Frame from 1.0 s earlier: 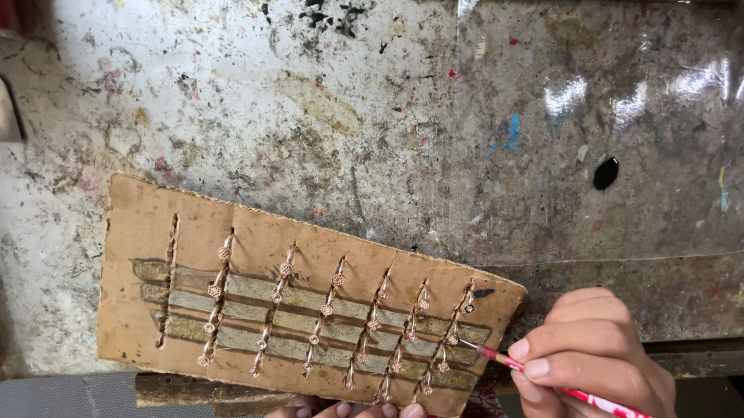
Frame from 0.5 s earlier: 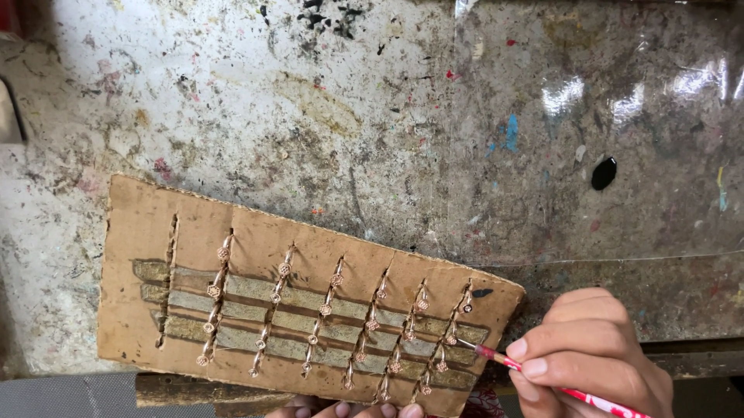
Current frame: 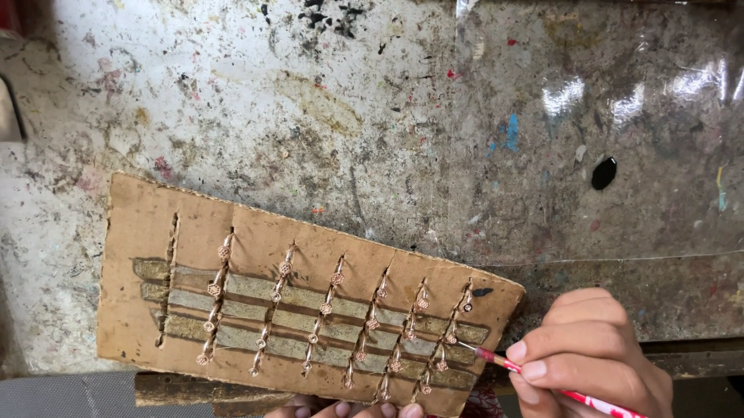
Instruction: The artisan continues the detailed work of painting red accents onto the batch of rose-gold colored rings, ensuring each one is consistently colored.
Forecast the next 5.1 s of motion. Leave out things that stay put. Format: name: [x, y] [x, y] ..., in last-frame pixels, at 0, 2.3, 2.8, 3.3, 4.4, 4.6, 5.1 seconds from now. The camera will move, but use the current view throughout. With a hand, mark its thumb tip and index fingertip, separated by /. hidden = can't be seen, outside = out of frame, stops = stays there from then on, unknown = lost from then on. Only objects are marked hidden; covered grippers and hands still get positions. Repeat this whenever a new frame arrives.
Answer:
slotted cardboard ring holder with three tape strips: [300, 311] [340, 243] [340, 233] [342, 229] [336, 226] stops
red and white fine-tipped paint tool: [553, 385] [720, 260] outside outside outside stops
left hand: [420, 408]/[401, 391] [331, 402]/[323, 403] [333, 404]/[316, 397] [336, 406]/[320, 399] [332, 410]/[314, 403] stops
right hand: [517, 373]/[532, 372] [681, 228]/[716, 242] outside outside/[513, 413] [498, 409]/[509, 410] stops

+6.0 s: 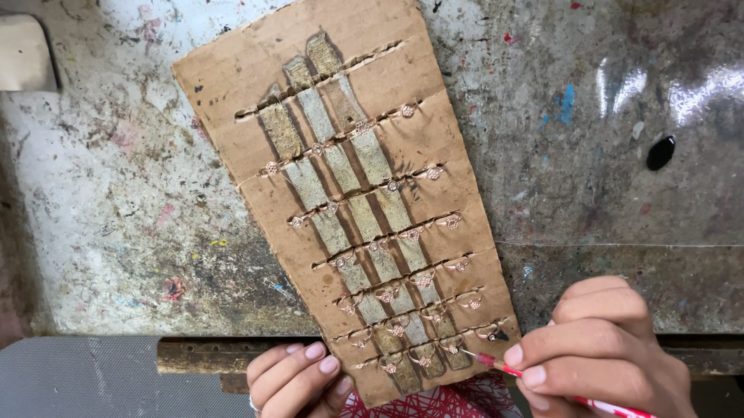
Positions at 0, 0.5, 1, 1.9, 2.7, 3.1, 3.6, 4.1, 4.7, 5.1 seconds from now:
slotted cardboard ring holder with three tape strips: [352, 195] [351, 194] [352, 195] hidden [413, 184] [420, 182] [429, 167] [431, 175] stops
red and white fine-tipped paint tool: [566, 387] [567, 386] [571, 390] outside outside outside [574, 389] [558, 383] [554, 382] [548, 381]
right hand: [527, 376]/[533, 372] [527, 380]/[532, 371] [538, 387]/[543, 375] outside outside outside [534, 387]/[551, 377] [520, 378]/[532, 368] [514, 374]/[525, 370] [505, 371]/[517, 369]

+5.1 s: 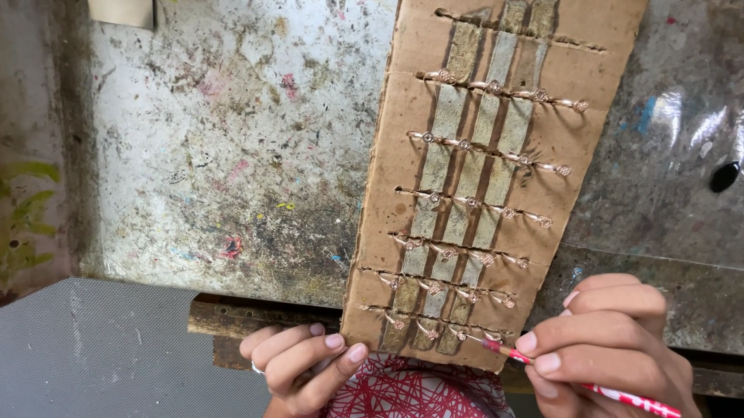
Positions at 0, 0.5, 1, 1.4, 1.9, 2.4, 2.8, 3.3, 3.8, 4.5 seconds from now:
slotted cardboard ring holder with three tape strips: [471, 170] [471, 169] [468, 169] [467, 169] [466, 169] [463, 169] [427, 165] [398, 172] [410, 181] [445, 249]
red and white fine-tipped paint tool: [575, 377] [576, 377] [573, 377] [577, 378] [576, 379] [615, 393] [679, 396] [668, 396] [545, 380] [675, 374]
left hand: [353, 346]/[354, 355] [355, 345]/[354, 355] [352, 346]/[353, 355] [352, 345]/[354, 355] [355, 344]/[352, 354] [356, 342]/[355, 353] [381, 349]/[383, 363] [502, 392]/[500, 392] [190, 230]/[105, 167] [227, 384]/[175, 293]
right hand: [533, 364]/[544, 363] [536, 363]/[546, 365] [535, 362]/[542, 363] [539, 363]/[548, 368] [536, 365]/[544, 364] [582, 386]/[602, 383] [679, 409]/[659, 394] [651, 401]/[648, 385] [450, 369]/[544, 374] [597, 370]/[674, 349]

